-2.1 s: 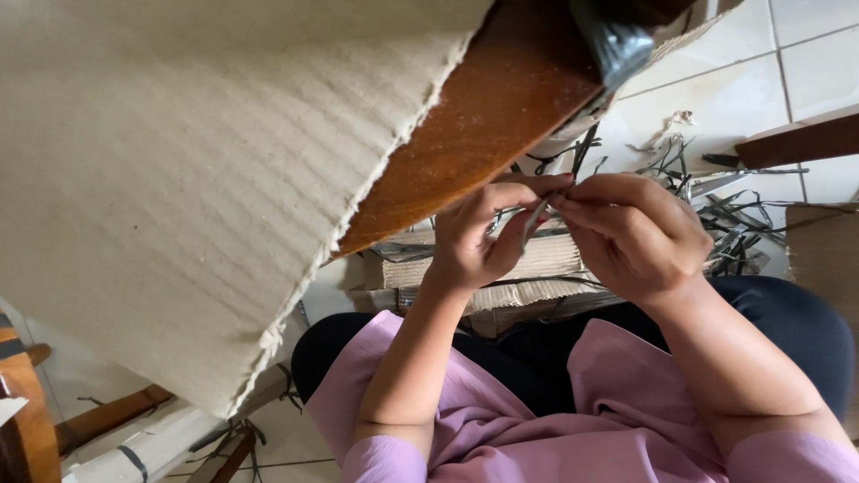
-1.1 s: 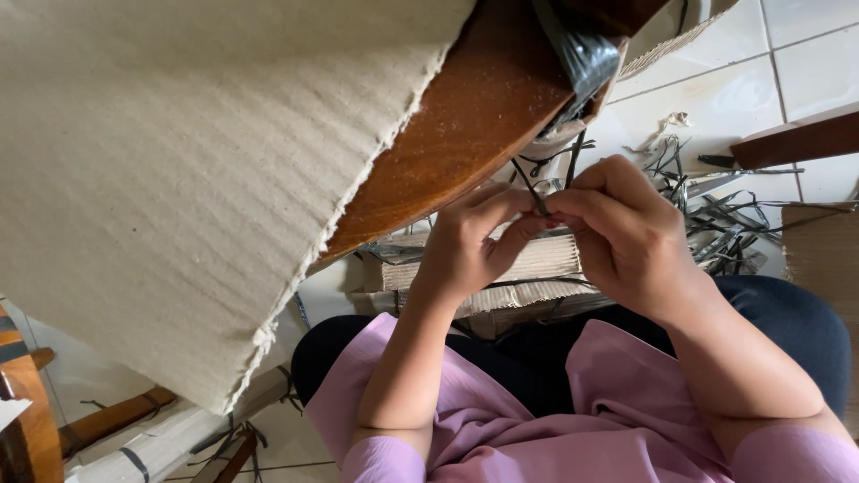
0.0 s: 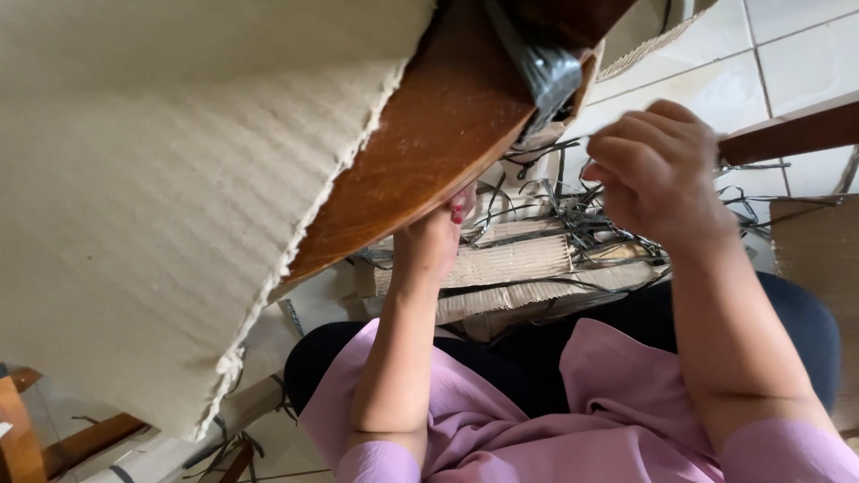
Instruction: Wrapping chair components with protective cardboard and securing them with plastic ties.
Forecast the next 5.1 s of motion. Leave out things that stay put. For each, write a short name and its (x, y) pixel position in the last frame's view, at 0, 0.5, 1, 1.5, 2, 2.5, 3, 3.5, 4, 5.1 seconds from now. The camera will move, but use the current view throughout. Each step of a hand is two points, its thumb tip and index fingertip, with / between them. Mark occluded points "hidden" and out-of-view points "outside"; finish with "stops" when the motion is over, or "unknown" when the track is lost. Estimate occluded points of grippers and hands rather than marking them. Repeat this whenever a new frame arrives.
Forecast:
long black plastic tie: (537, 150) (549, 149) (556, 179) (547, 160) (536, 164) (538, 165) (537, 159) (534, 167) (558, 159) (530, 155)
left hand: (459, 195)/(453, 207) (500, 202)/(504, 225) (542, 187)/(536, 163) (524, 179)/(541, 171) (514, 175)/(485, 153) (484, 163)/(502, 140) (526, 170)/(485, 134) (535, 189)/(511, 158) (510, 190)/(510, 161) (487, 317)/(490, 294)
right hand: (589, 149)/(595, 157) (585, 135)/(588, 146) (612, 200)/(619, 213) (546, 175)/(545, 174) (543, 175)/(535, 171) (565, 154)/(540, 160) (540, 156)/(545, 164) (535, 165)/(539, 164) (591, 140)/(575, 158) (515, 255)/(514, 238)

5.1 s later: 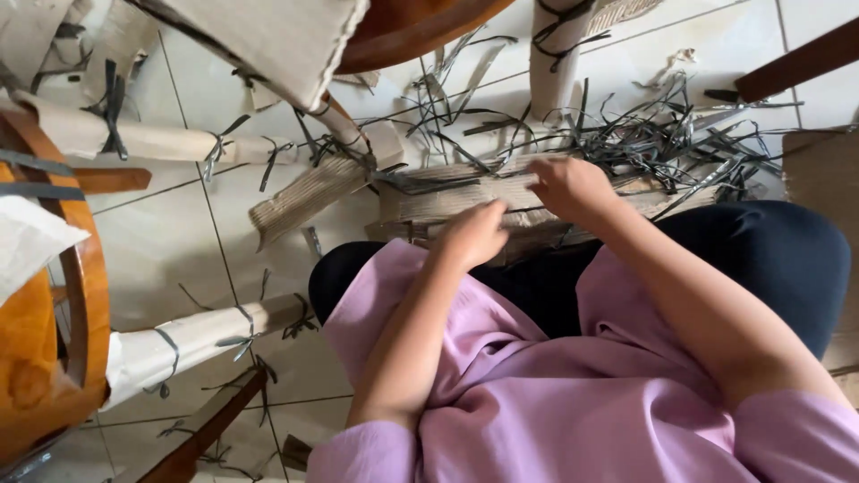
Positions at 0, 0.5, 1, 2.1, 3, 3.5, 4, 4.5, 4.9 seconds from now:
black plastic tie: hidden (525, 120) (561, 131) (608, 107) (575, 73) (556, 97) (545, 150) (545, 148) (552, 116)
left hand: (504, 236)/(506, 219) (538, 239)/(516, 206) (518, 117)/(526, 116) (537, 129)/(533, 123) (503, 99)/(494, 71) (505, 114)/(515, 120) (522, 145)/(523, 157) (550, 145)/(560, 143) (550, 123)/(553, 113)
right hand: (533, 185)/(532, 170) (508, 157)/(512, 157) (605, 138)/(593, 143) (688, 85)/(694, 89) (624, 40)/(608, 38) (591, 70)/(584, 63) (572, 148)/(567, 151) (549, 165)/(541, 166) (558, 127)/(557, 114)

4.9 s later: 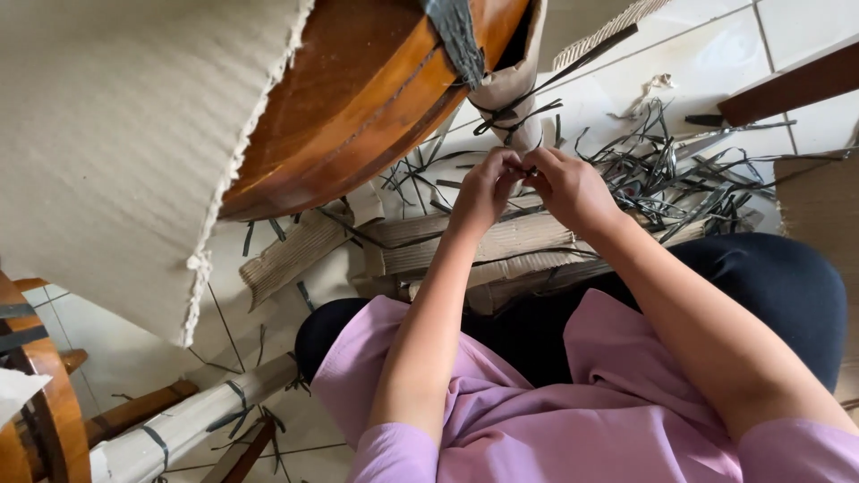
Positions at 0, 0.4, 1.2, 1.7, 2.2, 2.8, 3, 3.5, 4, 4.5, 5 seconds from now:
black plastic tie: (521, 166) (509, 161) (510, 174) (519, 157) (529, 151) (529, 174) (530, 174) (527, 176) (524, 162) stops
left hand: (521, 172)/(522, 163) (508, 154)/(511, 152) (497, 172)/(501, 175) (463, 158)/(470, 159) (523, 166)/(526, 167) (529, 161)/(525, 159) (532, 163)/(526, 162) (533, 167)/(525, 160) (534, 167)/(523, 158) (524, 172)/(522, 161) (526, 168)/(520, 165)
right hand: (527, 178)/(525, 167) (519, 168)/(515, 166) (519, 186)/(515, 179) (547, 140)/(549, 144) (551, 144)/(552, 141) (528, 185)/(531, 180) (546, 177)/(547, 177) (543, 193)/(543, 198) (528, 157)/(528, 151) (533, 164)/(529, 152) (524, 182)/(526, 162)

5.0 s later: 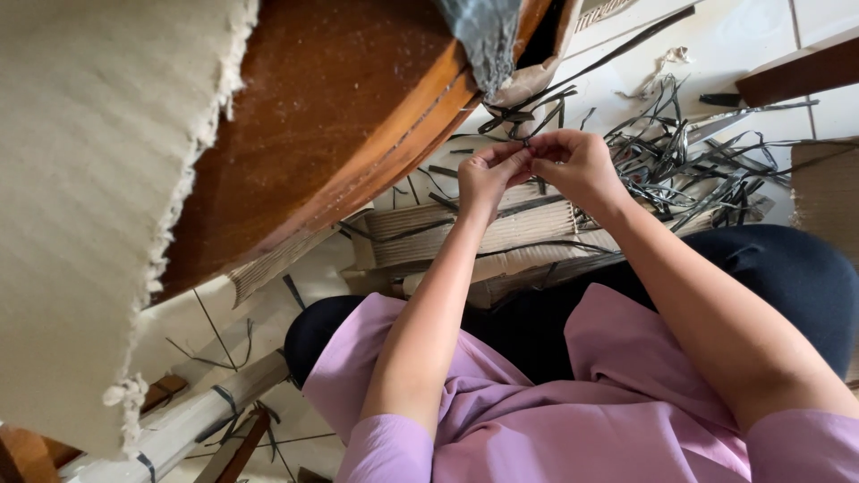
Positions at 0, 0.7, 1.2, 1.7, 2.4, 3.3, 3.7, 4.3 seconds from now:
wooden chair with cardboard-covered round seat: (195, 141) (195, 141) (195, 141) (195, 141) (195, 141) outside (281, 4) outside
left hand: (531, 151)/(524, 147) (512, 152)/(512, 152) (511, 155)/(508, 156) (491, 178)/(500, 176) (408, 240)/(392, 226) (301, 140)/(253, 136) (271, 132)/(238, 108) (237, 117)/(213, 117)
right hand: (530, 167)/(532, 145) (554, 133)/(554, 134) (564, 119)/(579, 128) (534, 215)/(536, 202) (561, 113)/(574, 58) (522, 118)/(551, 103) (490, 177)/(538, 137) (450, 198)/(483, 160)

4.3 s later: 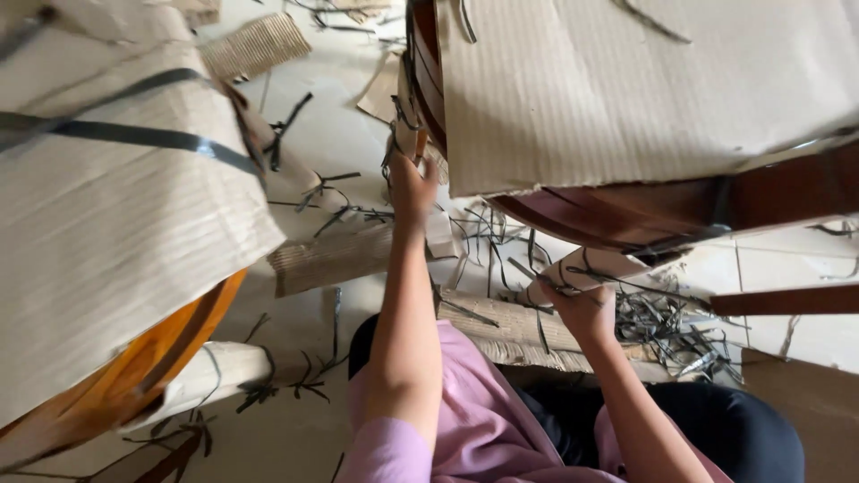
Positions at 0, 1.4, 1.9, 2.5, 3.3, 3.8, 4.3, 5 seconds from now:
wooden chair with cardboard-covered round seat: (631, 87) (572, 67) (485, 94) (615, 105) (579, 136) (627, 170) (581, 130) (581, 130)
black plastic tie: hidden hidden hidden hidden hidden hidden (561, 342) (506, 317)
left hand: (430, 158)/(406, 148) (523, 281)/(460, 262) (451, 291)/(429, 288) (504, 271)/(499, 253) (457, 232)/(407, 209) (469, 215)/(442, 190) (508, 341)/(512, 309) (432, 310)/(418, 292)
right hand: (537, 283)/(568, 269) (627, 251)/(612, 242) (627, 204)/(642, 188) (672, 243)/(685, 231) (631, 252)/(669, 240) (632, 260)/(658, 245) (584, 368)/(585, 333) (515, 334)/(512, 321)

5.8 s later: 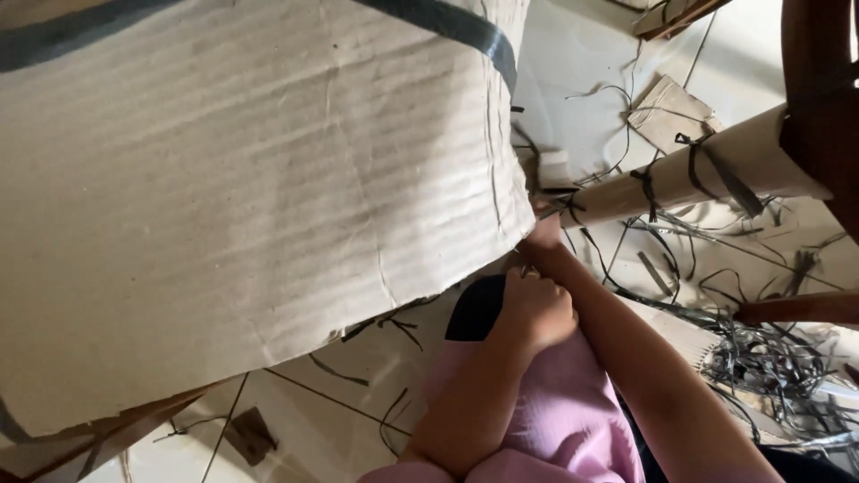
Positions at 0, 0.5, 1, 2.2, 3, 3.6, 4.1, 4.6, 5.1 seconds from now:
black plastic tie: (540, 231) (571, 252) (720, 354) outside outside outside outside (819, 327) (841, 320)
corrugated cardboard strip: (548, 181) (540, 174) (817, 321) outside outside outside outside (844, 302) (813, 303)
left hand: (565, 308)/(553, 314) (585, 312)/(579, 306) (650, 377)/(662, 306) outside (698, 327)/(725, 294) (741, 421)/(737, 390) (716, 378)/(755, 343) (738, 424)/(724, 416) (755, 342)/(718, 283)
right hand: (508, 214)/(517, 211) (569, 237)/(571, 214) (727, 374)/(747, 371) outside outside outside outside (827, 303)/(841, 301) (805, 303)/(834, 300)

